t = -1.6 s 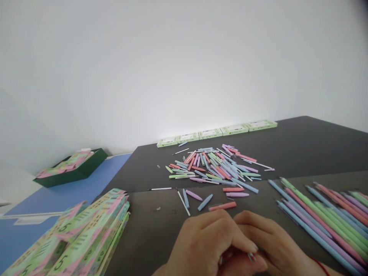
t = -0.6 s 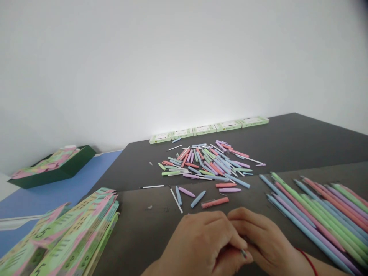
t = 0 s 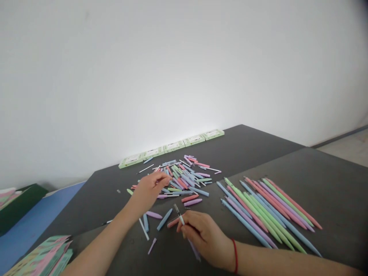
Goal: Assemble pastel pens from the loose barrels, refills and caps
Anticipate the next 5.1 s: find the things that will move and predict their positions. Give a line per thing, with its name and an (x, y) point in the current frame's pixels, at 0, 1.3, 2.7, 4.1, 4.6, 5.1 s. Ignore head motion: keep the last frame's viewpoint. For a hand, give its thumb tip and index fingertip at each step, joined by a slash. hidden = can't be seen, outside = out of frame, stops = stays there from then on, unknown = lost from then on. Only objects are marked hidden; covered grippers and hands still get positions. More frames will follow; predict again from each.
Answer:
purple pen upper barrel: hidden (159, 215) (161, 212) (167, 210) (163, 213) (166, 216)
purple pen lower barrel with refill: (192, 245) (189, 231) (190, 233) (189, 219) (186, 215) (189, 219)
left hand: (172, 181)/(175, 184) (163, 216)/(160, 214) (164, 213)/(162, 213) (177, 214)/(179, 213) (173, 216)/(175, 212) (175, 220)/(179, 213)
right hand: (183, 228)/(179, 236) (187, 230)/(182, 239) (186, 233)/(181, 242) (182, 230)/(182, 212) (182, 213)/(188, 220) (184, 211)/(189, 226)

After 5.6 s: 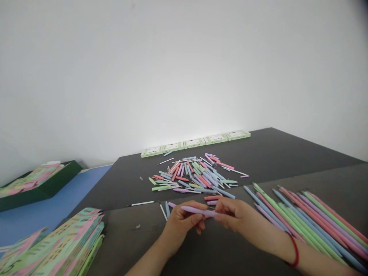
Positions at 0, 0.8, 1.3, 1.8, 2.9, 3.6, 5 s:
purple pen upper barrel: (193, 210) (195, 214) (196, 211) (235, 197) (234, 221) (256, 229) hidden
purple pen lower barrel with refill: (216, 215) (223, 224) (226, 228) (228, 224) (258, 255) (297, 265) hidden
purple pen upper barrel: (264, 214) (264, 214) (264, 214) hidden hidden hidden (239, 199)
left hand: (204, 215)/(206, 210) (207, 221)/(211, 214) (205, 215)/(208, 212) (198, 206)/(201, 196) (194, 205)/(200, 204) (197, 208)/(202, 208) (198, 211)/(206, 209)
right hand: (213, 215)/(219, 221) (214, 211)/(217, 231) (215, 217)/(217, 235) (235, 187)/(228, 197) (219, 205)/(232, 223) (270, 219)/(268, 218) (236, 175)/(247, 203)

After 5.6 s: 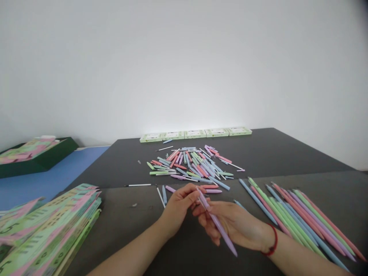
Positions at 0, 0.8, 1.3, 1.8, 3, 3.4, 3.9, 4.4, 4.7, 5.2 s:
purple pen upper barrel: (206, 206) (191, 188) (190, 187) (189, 185) (184, 189) (178, 199) (179, 199) (179, 195) (178, 191) (168, 181)
purple pen tapered lower barrel: (227, 239) (209, 206) (209, 205) (207, 202) (204, 211) (198, 224) (197, 220) (201, 216) (198, 208) (202, 208)
left hand: (200, 192)/(205, 193) (183, 178)/(186, 179) (182, 177)/(186, 179) (181, 178)/(183, 177) (176, 176)/(179, 178) (174, 180)/(173, 185) (172, 182)/(172, 187) (170, 181)/(174, 186) (169, 181)/(173, 184) (159, 173)/(158, 173)
right hand: (207, 208)/(201, 217) (203, 203)/(209, 213) (203, 202)/(206, 213) (203, 201)/(203, 212) (201, 206)/(199, 221) (194, 219)/(193, 235) (195, 221)/(197, 231) (199, 205)/(194, 224) (195, 210)/(197, 216) (198, 207)/(193, 209)

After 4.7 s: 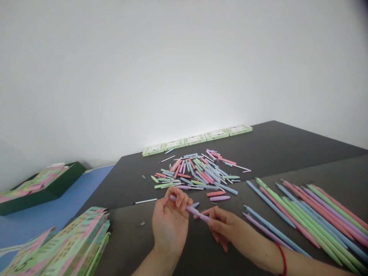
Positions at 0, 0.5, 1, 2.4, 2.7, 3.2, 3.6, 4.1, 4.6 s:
purple pen upper barrel: (182, 205) (172, 195) (179, 192) (186, 215) (190, 216) (188, 210) (186, 208) (211, 204) (219, 207)
purple pen tapered lower barrel: (207, 219) (210, 220) (217, 211) (242, 176) (228, 181) (220, 197) (221, 193) (246, 238) (248, 237)
white pen refill: hidden (194, 206) (198, 200) (195, 193) (198, 194) (196, 190) (189, 186) (186, 187) (186, 187)
left hand: (172, 195)/(176, 198) (162, 187)/(161, 188) (174, 191)/(176, 191) (190, 195)/(192, 198) (189, 196)/(193, 196) (185, 194)/(189, 191) (183, 192)/(186, 189) (205, 205)/(204, 196) (210, 208)/(208, 204)
right hand: (203, 222)/(207, 228) (206, 218)/(202, 221) (212, 208)/(207, 214) (236, 180)/(233, 181) (231, 177)/(230, 180) (219, 192)/(222, 199) (221, 191)/(220, 194) (243, 235)/(247, 241) (229, 221)/(223, 212)

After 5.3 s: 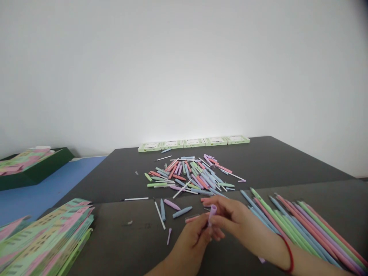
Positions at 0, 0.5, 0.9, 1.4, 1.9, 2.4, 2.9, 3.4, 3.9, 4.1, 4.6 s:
purple pen upper barrel: (212, 216) (201, 218) (190, 206) (188, 207) (184, 204) (185, 204) (187, 205) (187, 207) (181, 201) stops
white pen refill: (182, 190) (181, 192) (194, 189) (209, 201) (203, 196) (204, 197) (206, 195) (205, 197) (197, 189) (196, 190) (200, 195)
purple pen tapered lower barrel: (213, 204) (213, 204) (213, 204) (213, 204) (213, 204) (213, 204) (213, 204) (213, 204) (213, 204) (213, 205) (239, 186)
left hand: (215, 227)/(223, 228) (209, 228)/(214, 234) (198, 216)/(200, 221) (203, 210)/(202, 218) (198, 207)/(199, 212) (198, 206)/(198, 213) (200, 207)/(199, 214) (201, 208)/(200, 216) (194, 204)/(196, 210) (194, 204)/(196, 209) (196, 206)/(198, 212)
right hand: (211, 207)/(206, 206) (185, 189)/(184, 190) (203, 190)/(205, 199) (215, 196)/(211, 197) (207, 207)/(203, 208) (220, 173)/(223, 179) (216, 176)/(218, 182) (210, 184)/(214, 188) (213, 191)/(212, 190) (221, 208)/(216, 207) (240, 184)/(236, 187)

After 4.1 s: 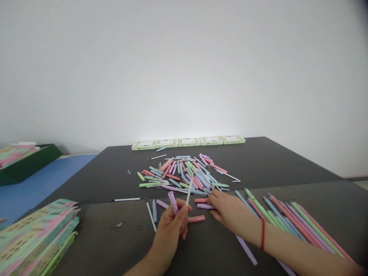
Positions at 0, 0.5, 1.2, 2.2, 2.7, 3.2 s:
purple pen upper barrel: (173, 202) (175, 205) (187, 216) (187, 214) (192, 220) (197, 226)
white pen refill: (189, 192) (193, 196) (210, 210) (208, 207) (206, 207) (210, 212)
purple pen tapered lower barrel: (206, 206) (233, 188) (238, 190) (223, 220) (204, 203) (208, 211)
left hand: (187, 206)/(189, 211) (189, 208)/(191, 214) (200, 220)/(198, 229) (200, 217)/(199, 226) (201, 225)/(202, 235) (204, 230)/(205, 245)
right hand: (215, 209)/(210, 208) (234, 185)/(230, 189) (239, 188)/(236, 188) (220, 218)/(221, 219) (201, 209)/(199, 207) (173, 191)/(175, 188)

